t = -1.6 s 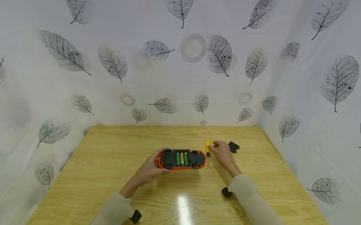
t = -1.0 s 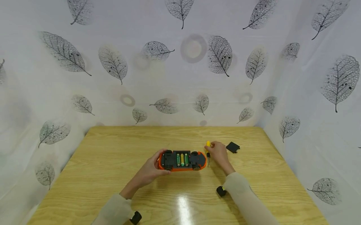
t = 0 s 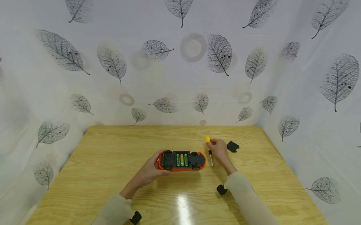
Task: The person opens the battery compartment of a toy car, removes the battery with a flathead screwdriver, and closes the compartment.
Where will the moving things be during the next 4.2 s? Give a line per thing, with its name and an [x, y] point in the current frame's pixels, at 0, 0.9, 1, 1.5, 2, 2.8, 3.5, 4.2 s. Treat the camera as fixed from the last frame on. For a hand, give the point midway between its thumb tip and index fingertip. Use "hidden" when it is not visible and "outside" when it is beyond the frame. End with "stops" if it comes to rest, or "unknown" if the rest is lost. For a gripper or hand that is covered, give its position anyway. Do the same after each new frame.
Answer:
orange toy car: [182, 161] [185, 161] [185, 161] [186, 162] [186, 162] [187, 165] [189, 167] [186, 164]
yellow-handled screwdriver: [210, 150] [211, 133] [210, 132] [197, 136] [190, 137] [187, 140] [188, 140] [196, 137]
green battery: [178, 160] [181, 160] [181, 161] [182, 161] [182, 162] [183, 164] [185, 166] [182, 163]
gold and green battery: [182, 160] [185, 160] [185, 161] [185, 161] [186, 162] [187, 165] [189, 167] [186, 163]
left hand: [170, 161] [172, 161] [172, 162] stops
right hand: [208, 142] [213, 123] [211, 123] [198, 129] [191, 133] [187, 134] [188, 133] [197, 129]

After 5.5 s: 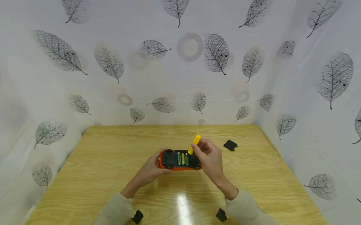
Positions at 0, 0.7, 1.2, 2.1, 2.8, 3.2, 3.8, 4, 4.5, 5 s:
yellow-handled screwdriver: [193, 148] [194, 156] [194, 162] [199, 159] [200, 147] [199, 147] [197, 143] [196, 142] stops
green battery: [179, 158] [176, 156] [175, 155] [175, 156] [177, 160] [178, 161] [179, 163] stops
gold and green battery: [183, 159] [180, 156] [179, 156] [180, 156] [181, 161] [182, 162] [184, 163] stops
right hand: [193, 146] [195, 157] [196, 164] [201, 159] [203, 147] [201, 146] [197, 141] [195, 138] [194, 134] [195, 133]

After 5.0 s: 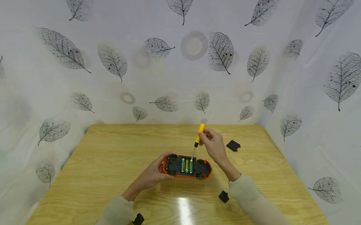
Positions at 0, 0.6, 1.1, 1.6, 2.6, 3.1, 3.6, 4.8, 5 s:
yellow-handled screwdriver: [198, 139] [211, 131] [217, 133] [217, 140] [214, 145] [212, 146] stops
right hand: [198, 133] [214, 123] [218, 126] [218, 133] [214, 139] stops

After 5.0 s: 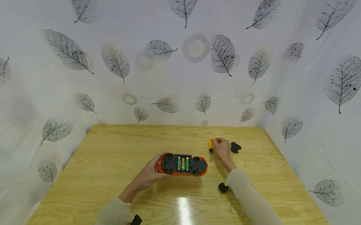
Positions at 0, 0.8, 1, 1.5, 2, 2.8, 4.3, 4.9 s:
green battery: [179, 164] [179, 162] [180, 162] [180, 162] [180, 162] [181, 164] [199, 144] [222, 142]
right hand: [212, 139] [198, 141] [191, 146] [181, 154] [180, 158] [180, 158] [199, 142] [223, 137]

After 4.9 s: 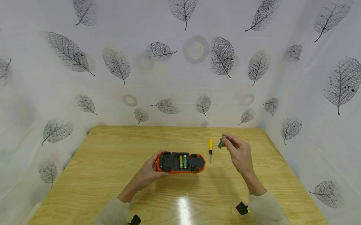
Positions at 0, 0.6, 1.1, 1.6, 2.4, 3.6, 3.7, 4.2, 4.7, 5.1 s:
green battery: [222, 142] [229, 147] [227, 153] [226, 158] [224, 163] stops
right hand: [223, 138] [229, 142] [228, 148] [225, 154] [223, 158] [222, 159] [222, 159] [222, 159] [224, 154] [222, 149]

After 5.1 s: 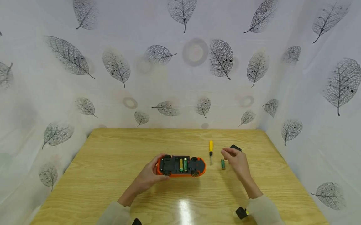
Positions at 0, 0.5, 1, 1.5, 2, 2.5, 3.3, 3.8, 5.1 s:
right hand: [222, 150] [205, 154] [192, 161] [186, 166] [183, 170] [183, 170] [182, 168] [182, 171] [184, 163]

